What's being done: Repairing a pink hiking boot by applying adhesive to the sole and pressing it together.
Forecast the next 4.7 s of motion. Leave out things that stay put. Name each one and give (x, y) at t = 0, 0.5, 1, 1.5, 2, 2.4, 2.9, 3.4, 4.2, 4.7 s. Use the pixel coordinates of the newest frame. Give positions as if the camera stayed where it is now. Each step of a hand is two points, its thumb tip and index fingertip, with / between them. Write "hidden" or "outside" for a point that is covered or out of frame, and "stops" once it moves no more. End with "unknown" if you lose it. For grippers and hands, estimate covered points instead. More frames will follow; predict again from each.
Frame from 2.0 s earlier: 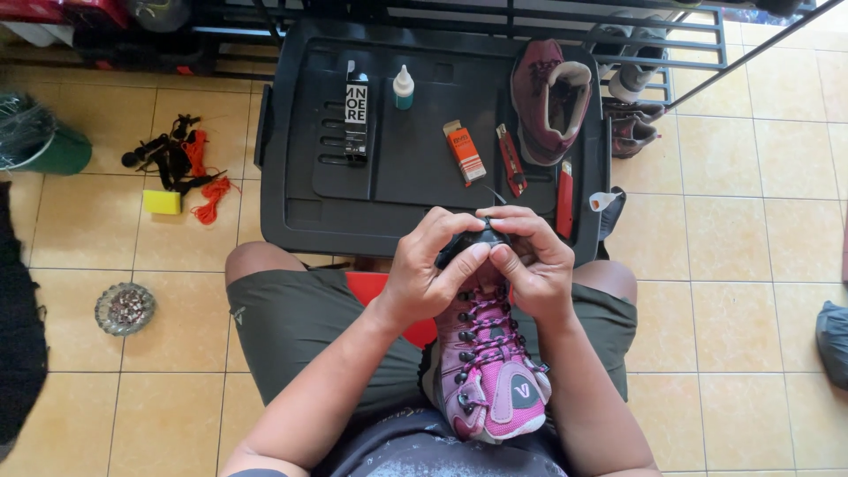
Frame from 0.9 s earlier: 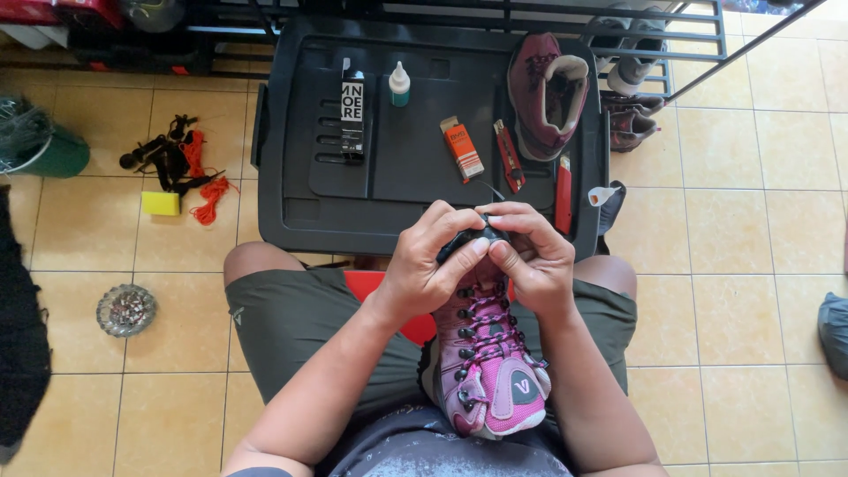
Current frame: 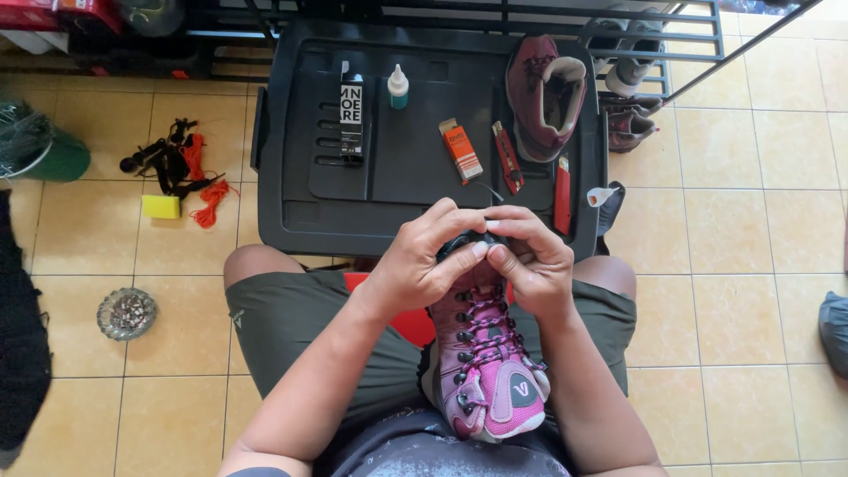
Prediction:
pink hiking boot: (484, 339) (484, 338) (483, 338) (471, 315) (465, 315) (469, 322) (463, 330) (462, 331) (465, 329) (475, 330)
left hand: (483, 247)/(493, 227) (479, 247)/(489, 227) (475, 249)/(482, 229) (447, 224)/(443, 187) (468, 242)/(459, 194) (472, 255)/(464, 198) (464, 218)/(477, 200) (463, 223)/(467, 215) (486, 283)/(461, 206) (504, 287)/(471, 205)
right hand: (492, 245)/(492, 226) (487, 250)/(501, 212) (478, 260)/(494, 228) (494, 257)/(488, 197) (476, 265)/(488, 212) (484, 276)/(498, 224) (474, 282)/(484, 224) (472, 287)/(482, 230) (511, 271)/(505, 239) (517, 262)/(511, 239)

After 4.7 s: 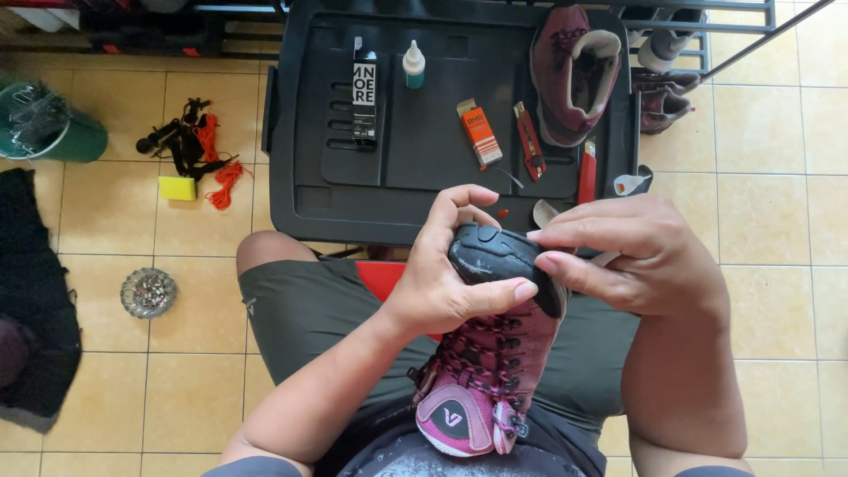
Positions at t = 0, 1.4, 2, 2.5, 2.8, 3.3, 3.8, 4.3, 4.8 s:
pink hiking boot: (493, 338) (498, 330) (482, 276) (513, 290) (483, 221) (472, 213) (437, 196) (404, 220) (352, 148)
left hand: (526, 293)/(492, 201) (507, 267)/(474, 187) (452, 215)/(447, 211) (478, 252)/(477, 210) (416, 188)/(385, 169) (412, 219)/(419, 215) (379, 202)/(413, 194) (337, 201)/(382, 204) (298, 147)/(261, 132)
right hand: (541, 265)/(536, 239) (516, 274)/(512, 223) (555, 271)/(513, 207) (562, 245)/(519, 217) (616, 247)/(529, 224) (510, 278)/(522, 234) (472, 325)/(487, 249) (407, 313)/(449, 207) (536, 121)/(584, 66)

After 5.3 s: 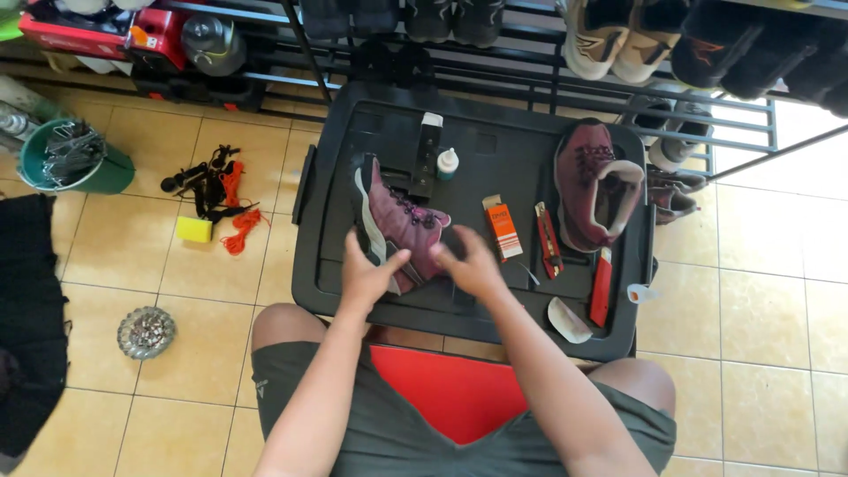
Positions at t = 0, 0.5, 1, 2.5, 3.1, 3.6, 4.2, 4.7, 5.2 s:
pink hiking boot: (400, 232) (327, 226) (338, 182) (351, 198) stops
pink hiking boot: (596, 186) (596, 186) (596, 186) (526, 425) (533, 454) (540, 465) (503, 431) (502, 444) (501, 444)
left hand: (408, 254)/(355, 228) (317, 242)/(303, 227) (318, 184)/(309, 177) (612, 431)/(604, 357) (659, 451)/(631, 391) (673, 474)/(637, 402) (608, 410)/(596, 347) (614, 443)/(595, 368) (619, 460)/(603, 379)
right hand: (434, 251)/(454, 228) (395, 235)/(396, 218) (402, 200)/(388, 169) (690, 471)/(685, 432) (676, 416)/(670, 392) (677, 417)/(675, 398) (617, 412)/(616, 367) (635, 421)/(630, 386) (628, 423)/(630, 392)

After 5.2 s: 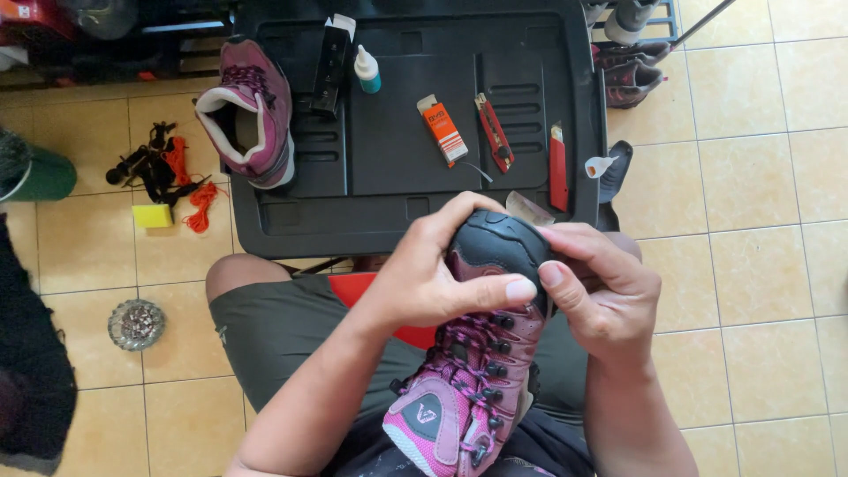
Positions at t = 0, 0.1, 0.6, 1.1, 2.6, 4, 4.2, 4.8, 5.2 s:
pink hiking boot: (474, 342) (470, 342) (460, 345) (456, 344) (428, 341) (425, 347) stops
white glue bottle with thin nozzle: (598, 166) (598, 166) (598, 166) (598, 166) (546, 248) (529, 270) (528, 273) (525, 282) (536, 288)
left hand: (524, 291)/(510, 221) (522, 283)/(501, 229) (496, 290)/(489, 226) (477, 277)/(464, 219) (460, 284)/(432, 229) (467, 295)/(438, 237) stops
right hand: (547, 263)/(547, 233) (540, 268)/(541, 236) (517, 298)/(519, 242) (647, 202)/(663, 193) (564, 265)/(565, 228) (555, 282)/(560, 254) (553, 287)/(560, 256) (550, 298)/(558, 262) (560, 305)/(568, 267)

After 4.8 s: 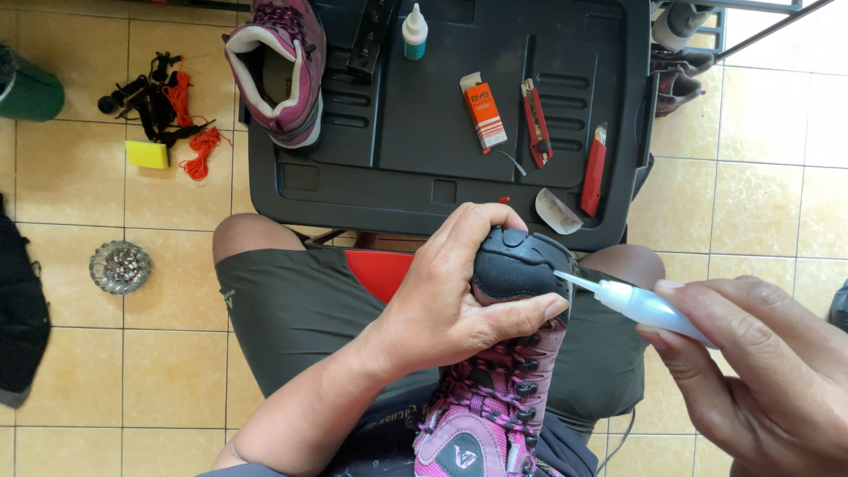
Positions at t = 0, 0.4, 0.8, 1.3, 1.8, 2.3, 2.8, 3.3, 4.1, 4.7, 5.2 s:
white glue bottle with thin nozzle: (645, 307) (652, 315) (642, 316) (640, 323) (641, 323) (627, 324) (619, 325) (622, 328) (622, 308) (624, 308) (630, 310)
left hand: (553, 307)/(520, 239) (550, 307)/(517, 237) (550, 310)/(518, 240) (549, 308)/(517, 238) (546, 309)/(512, 240) (525, 309)/(498, 235) (526, 311)/(499, 238) (528, 313)/(499, 239) (547, 314)/(522, 231) stops
right hand: (652, 323)/(669, 287) (659, 331)/(676, 292) (650, 334)/(668, 301) (649, 350)/(663, 308) (648, 344)/(664, 315) (633, 341)/(656, 315) (627, 342)/(647, 314) (629, 345)/(655, 318) (631, 329)/(655, 292) stops

